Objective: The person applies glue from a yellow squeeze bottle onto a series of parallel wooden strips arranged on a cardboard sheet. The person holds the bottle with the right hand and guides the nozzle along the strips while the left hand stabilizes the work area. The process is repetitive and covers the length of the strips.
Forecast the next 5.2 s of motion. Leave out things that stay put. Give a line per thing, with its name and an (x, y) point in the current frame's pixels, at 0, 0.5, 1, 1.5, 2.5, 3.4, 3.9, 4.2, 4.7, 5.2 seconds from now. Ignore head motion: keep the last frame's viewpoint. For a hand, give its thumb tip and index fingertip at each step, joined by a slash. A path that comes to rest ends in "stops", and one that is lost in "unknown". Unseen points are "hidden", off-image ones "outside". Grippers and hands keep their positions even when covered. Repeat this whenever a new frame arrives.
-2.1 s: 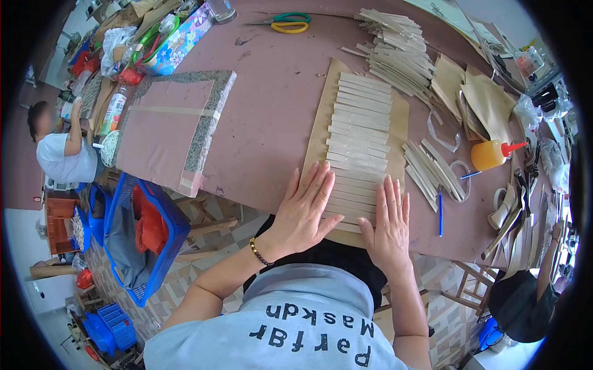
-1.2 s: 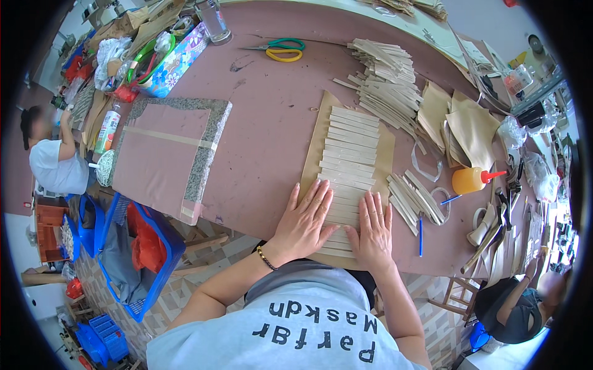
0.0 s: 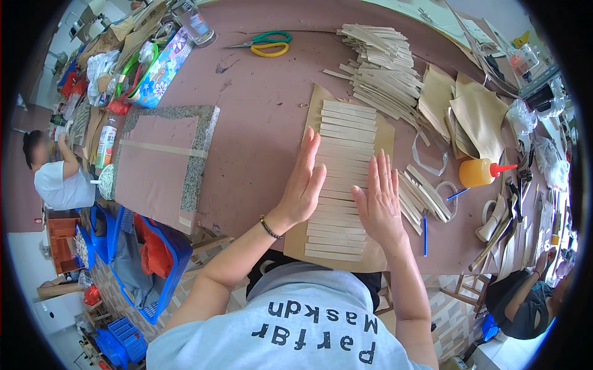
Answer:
yellow glue squeeze bottle with red nozzle: (477, 172) (477, 172) (474, 168) (478, 156) (382, 84) (376, 86) (383, 89) stops
left hand: (325, 168)/(315, 132) (323, 166)/(320, 135) (312, 161)/(310, 138) (316, 130)/(315, 113) (329, 129)/(325, 109) stops
right hand: (355, 188)/(375, 159) (452, 181)/(438, 164) (484, 179)/(478, 153) (489, 165)/(482, 135) (362, 86)/(377, 69) (357, 85)/(372, 68) (370, 86)/(380, 72) (369, 86)/(379, 72) (368, 89)/(379, 76) (366, 90)/(381, 80)

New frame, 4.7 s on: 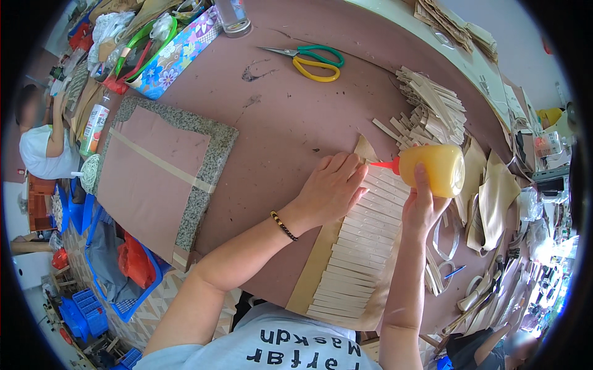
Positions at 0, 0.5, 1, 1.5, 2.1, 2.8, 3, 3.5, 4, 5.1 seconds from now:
yellow glue squeeze bottle with red nozzle: (430, 169) (429, 172) (439, 180) (428, 169) (447, 186) (456, 195) (459, 197) (445, 189) (438, 185) (458, 200)
right hand: (418, 166)/(432, 151) (417, 168)/(432, 157) (430, 176)/(443, 167) (420, 165)/(434, 158) (438, 181)/(452, 175) (452, 191)/(463, 185) (452, 190)/(462, 186) (442, 183)/(451, 180) (434, 178)/(445, 175) (457, 194)/(463, 190)

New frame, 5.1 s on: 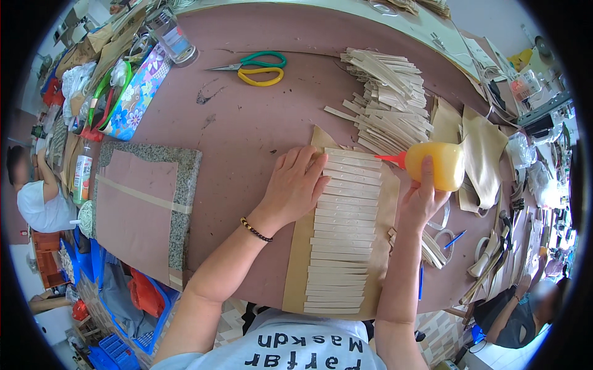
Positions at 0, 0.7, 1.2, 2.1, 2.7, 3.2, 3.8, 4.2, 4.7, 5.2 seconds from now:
yellow glue squeeze bottle with red nozzle: (434, 165) (398, 159) (392, 155) (395, 157) (405, 160) (416, 163) (437, 173) (409, 163) (434, 173) (421, 167)
right hand: (430, 159)/(437, 153) (380, 154)/(400, 139) (373, 153)/(389, 138) (377, 155)/(393, 141) (391, 157)/(407, 147) (403, 159)/(417, 151) (427, 167)/(438, 160) (399, 158)/(412, 151) (426, 166)/(437, 160) (414, 162)/(426, 156)

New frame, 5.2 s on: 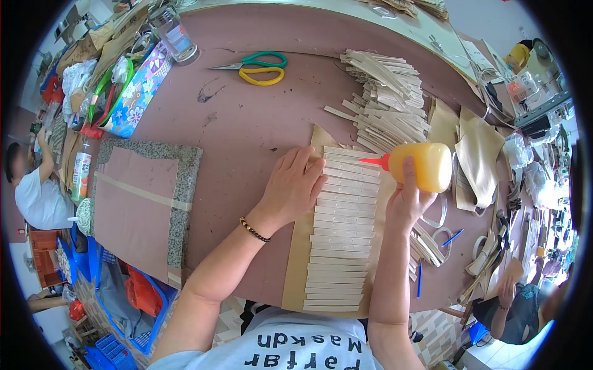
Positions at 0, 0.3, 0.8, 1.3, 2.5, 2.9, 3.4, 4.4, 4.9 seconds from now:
yellow glue squeeze bottle with red nozzle: (419, 166) (428, 171) (388, 158) (386, 158) (432, 182) (405, 167) (426, 177) (391, 167) (392, 168)
left hand: (322, 178)/(321, 162) (322, 179)/(321, 162) (319, 187)/(319, 167) (320, 186)/(320, 166) (321, 186)/(320, 167) (320, 186)/(320, 168) (320, 185)/(319, 167) (319, 195)/(321, 174) (320, 196)/(321, 175)
right hand: (411, 161)/(423, 155) (421, 165)/(429, 158) (371, 155)/(388, 146) (369, 155)/(386, 145) (426, 176)/(434, 169) (393, 163)/(408, 155) (420, 171)/(430, 165) (375, 164)/(392, 153) (377, 165)/(392, 156)

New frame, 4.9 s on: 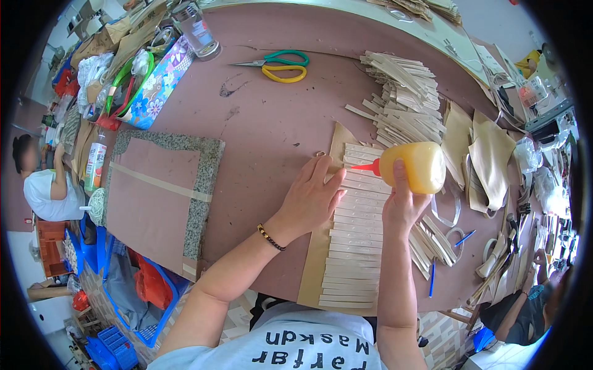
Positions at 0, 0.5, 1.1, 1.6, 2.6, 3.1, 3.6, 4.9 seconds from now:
yellow glue squeeze bottle with red nozzle: (410, 166) (408, 167) (448, 187) (431, 179) (451, 190) (433, 185) (406, 173) (422, 187)
right hand: (397, 163)/(410, 155) (398, 162)/(407, 156) (441, 181)/(450, 176) (423, 175)/(433, 168) (449, 184)/(455, 180) (431, 179)/(438, 168) (392, 170)/(406, 159) (409, 182)/(421, 173)

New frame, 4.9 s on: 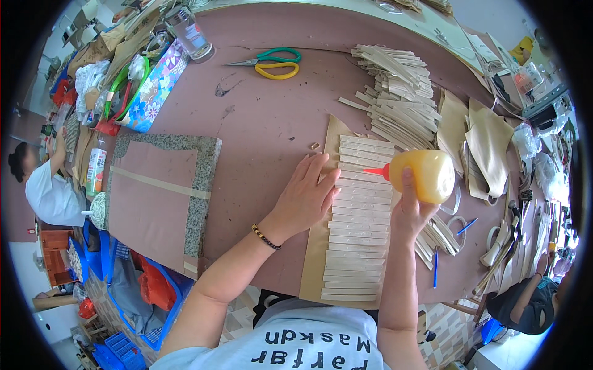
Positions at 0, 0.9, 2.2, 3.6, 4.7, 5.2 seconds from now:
yellow glue squeeze bottle with red nozzle: (420, 175) (420, 174) (453, 191) (406, 172) (441, 188) (422, 180)
right hand: (406, 169)/(418, 161) (409, 170)/(420, 162) (446, 183)/(454, 178) (392, 169)/(405, 156) (434, 182)/(443, 175) (413, 176)/(426, 168)

